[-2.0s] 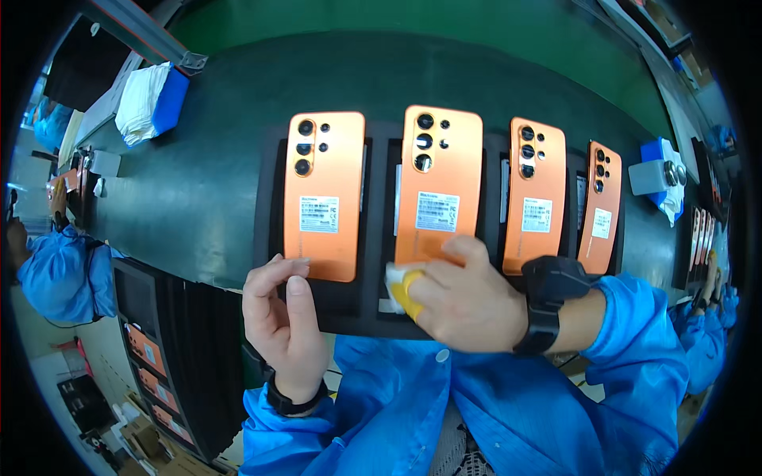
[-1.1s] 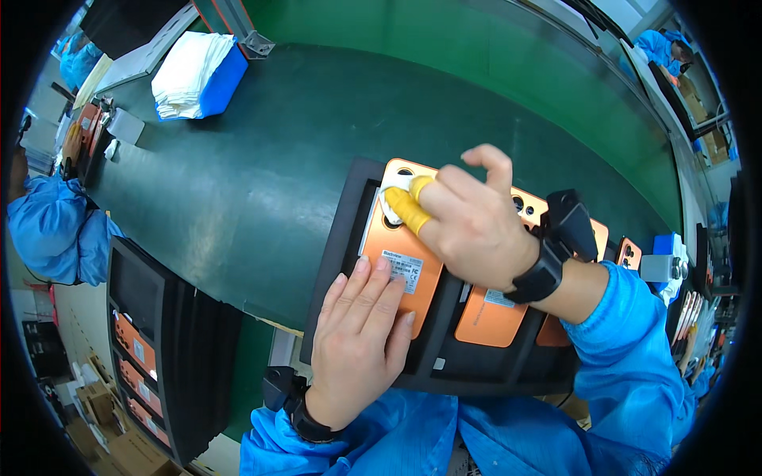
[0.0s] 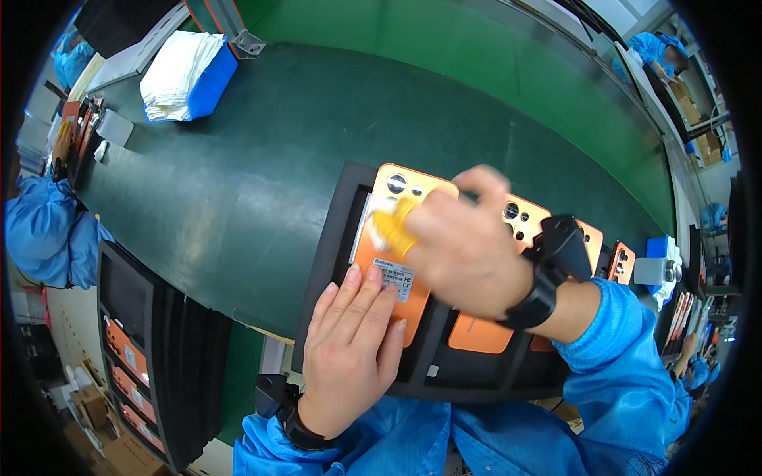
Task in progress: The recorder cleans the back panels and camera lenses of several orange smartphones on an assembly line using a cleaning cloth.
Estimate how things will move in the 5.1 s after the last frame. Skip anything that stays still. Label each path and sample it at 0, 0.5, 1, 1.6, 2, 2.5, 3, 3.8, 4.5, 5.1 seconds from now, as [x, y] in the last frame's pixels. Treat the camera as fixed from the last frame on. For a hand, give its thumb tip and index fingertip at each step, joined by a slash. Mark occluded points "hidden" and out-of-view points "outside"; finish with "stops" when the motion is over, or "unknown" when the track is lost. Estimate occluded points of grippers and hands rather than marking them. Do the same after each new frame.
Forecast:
small white cleaning cloth: [381, 224] [378, 195] [376, 203] [377, 217] [426, 224] [382, 240] [406, 224] [453, 197] [404, 287] [419, 230]
right hand: [416, 235]/[415, 231] [411, 222]/[413, 220] [415, 222]/[393, 212] [416, 241]/[396, 236] [460, 241]/[440, 234] [418, 264]/[394, 250] [441, 246]/[443, 246] [466, 243]/[467, 236] [439, 303]/[434, 295] [451, 256]/[431, 246]

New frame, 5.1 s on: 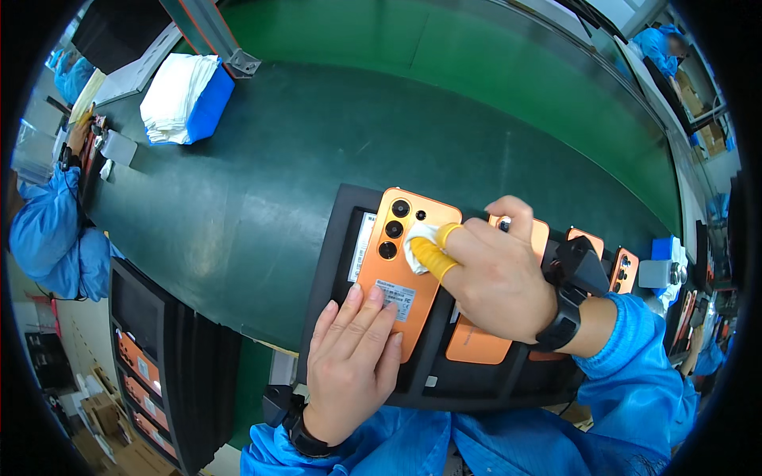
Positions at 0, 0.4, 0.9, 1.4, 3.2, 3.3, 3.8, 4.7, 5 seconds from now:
small white cleaning cloth: [418, 246] [385, 255] [449, 252] [433, 210] [443, 314] [464, 301] [470, 347] [590, 324] [586, 316]
left hand: [391, 338]/[390, 308] [391, 337]/[390, 307] [392, 338]/[391, 308] [391, 337]/[391, 310] [239, 363]/[277, 305] [238, 362]/[277, 305] [240, 356]/[279, 298] [221, 336]/[251, 282] [218, 329]/[250, 277]
right hand: [449, 271]/[430, 262] [422, 279]/[398, 269] [470, 280]/[458, 260] [460, 241]/[439, 226] [483, 332]/[459, 323] [494, 325]/[473, 316] [500, 363]/[484, 354] [597, 350]/[594, 332] [593, 342]/[591, 325]

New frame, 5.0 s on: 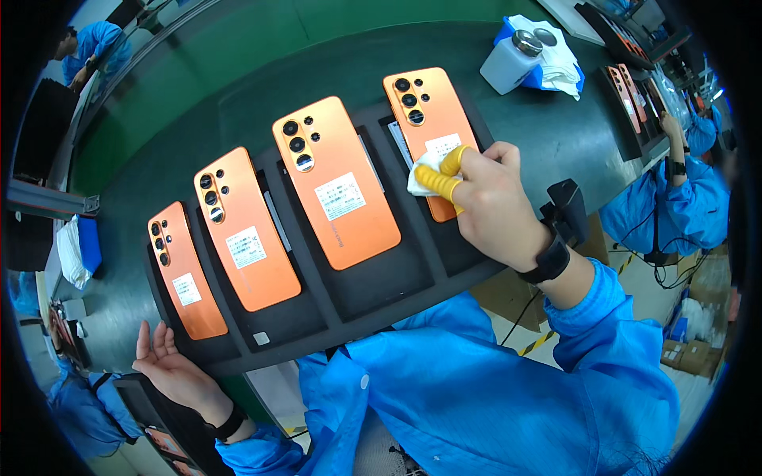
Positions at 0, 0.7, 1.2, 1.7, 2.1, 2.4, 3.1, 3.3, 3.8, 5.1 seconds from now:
small white cleaning cloth: [424, 175] [534, 155] [544, 159] stops
black foam tray with four orange phones: [298, 232] [298, 232] [318, 250] [322, 275] [313, 274] [322, 276] [319, 275] [313, 272] [256, 205] outside
left hand: [133, 364]/[140, 326] [132, 342]/[138, 317] [163, 322]/[184, 322] [172, 346]/[181, 334] [171, 346]/[179, 331] [179, 344]/[183, 327] [185, 338]/[191, 338] [188, 343]/[187, 336] [131, 309]/[139, 301] [203, 119]/[183, 112]
right hand: [466, 196]/[438, 181] [547, 185]/[545, 166] [513, 215]/[518, 189] [528, 225]/[528, 202] [526, 224]/[526, 201] [535, 226]/[534, 203] [532, 218]/[535, 198] [516, 219]/[523, 195] [469, 131]/[473, 115] [357, 187]/[347, 173]

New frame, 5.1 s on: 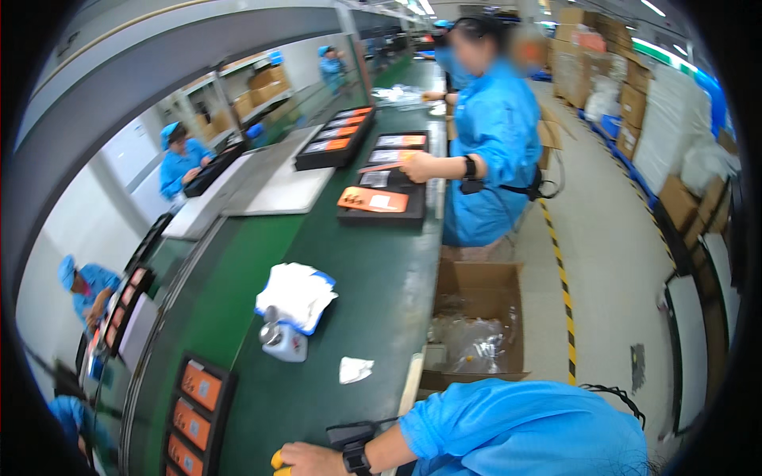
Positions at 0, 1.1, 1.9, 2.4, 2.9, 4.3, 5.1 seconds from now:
right hand: outside [311, 449]/[299, 454] [313, 433]/[303, 437] outside outside [353, 401]/[342, 389] outside/[331, 475]

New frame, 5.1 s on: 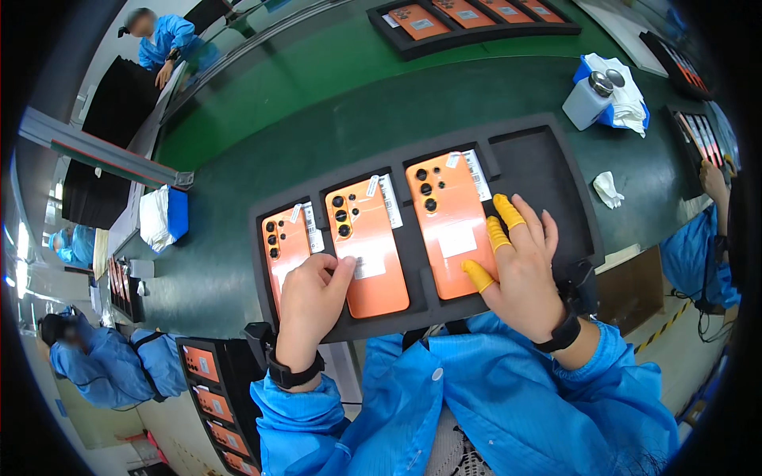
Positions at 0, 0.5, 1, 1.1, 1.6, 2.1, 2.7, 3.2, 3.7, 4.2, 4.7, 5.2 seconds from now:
orange smartphone: [452, 226] [456, 215] [445, 217] [447, 216] [450, 224] [468, 195] [472, 213] [480, 229] [468, 248] [502, 245] [535, 232] [531, 246]
orange smartphone: [367, 250] [378, 247] [361, 239] [346, 234] [334, 246] [350, 226] [355, 253] [369, 232] [370, 219] [354, 238] [357, 239] [375, 236]
left hand: [346, 260]/[334, 267] [342, 242]/[349, 266] [348, 244]/[354, 235] [325, 244]/[333, 224] [314, 241]/[337, 226] [309, 231]/[339, 219] [310, 253]/[320, 232] [386, 240]/[365, 223] [417, 266]/[375, 229] [346, 259]/[339, 239] [343, 259]/[338, 242] [359, 242]/[354, 225]
right hand: [477, 267]/[494, 236] [426, 290]/[455, 234] [414, 306]/[446, 231] [415, 310]/[445, 233] [439, 283]/[460, 206] [513, 174]/[480, 162] [507, 231]/[487, 179] [517, 244]/[492, 198] [506, 261]/[479, 216] [527, 261]/[501, 209] [546, 253]/[506, 213] [545, 269]/[503, 226]

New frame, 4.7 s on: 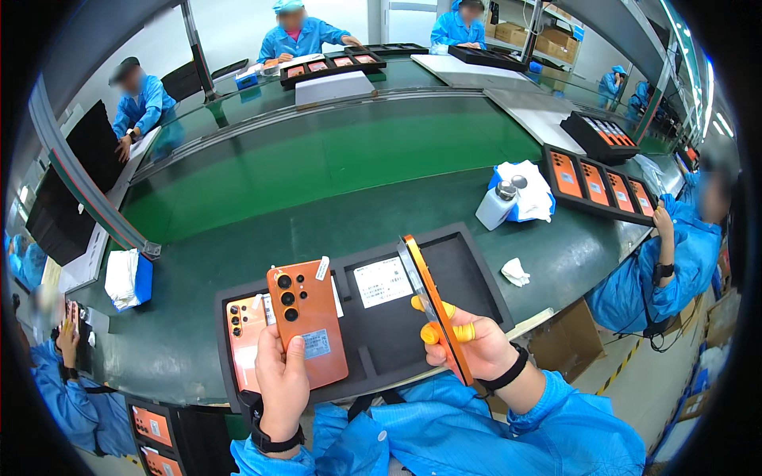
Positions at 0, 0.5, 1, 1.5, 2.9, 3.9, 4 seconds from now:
orange smartphone: [437, 309] [434, 319] [422, 373] [427, 327] [382, 285] stops
orange smartphone: [308, 324] [321, 325] [319, 325] [311, 302] stops
left hand: [297, 338]/[293, 325] [307, 329]/[303, 315] [305, 330]/[304, 316] [296, 303]/[296, 290] [235, 348]/[225, 339] [231, 353]/[216, 338] [228, 353]/[213, 339]
right hand: [454, 326]/[421, 301] [453, 336]/[419, 311] [458, 380]/[413, 351] [444, 341]/[411, 314] [429, 328]/[422, 302] [410, 351]/[397, 326] [401, 355]/[388, 329]

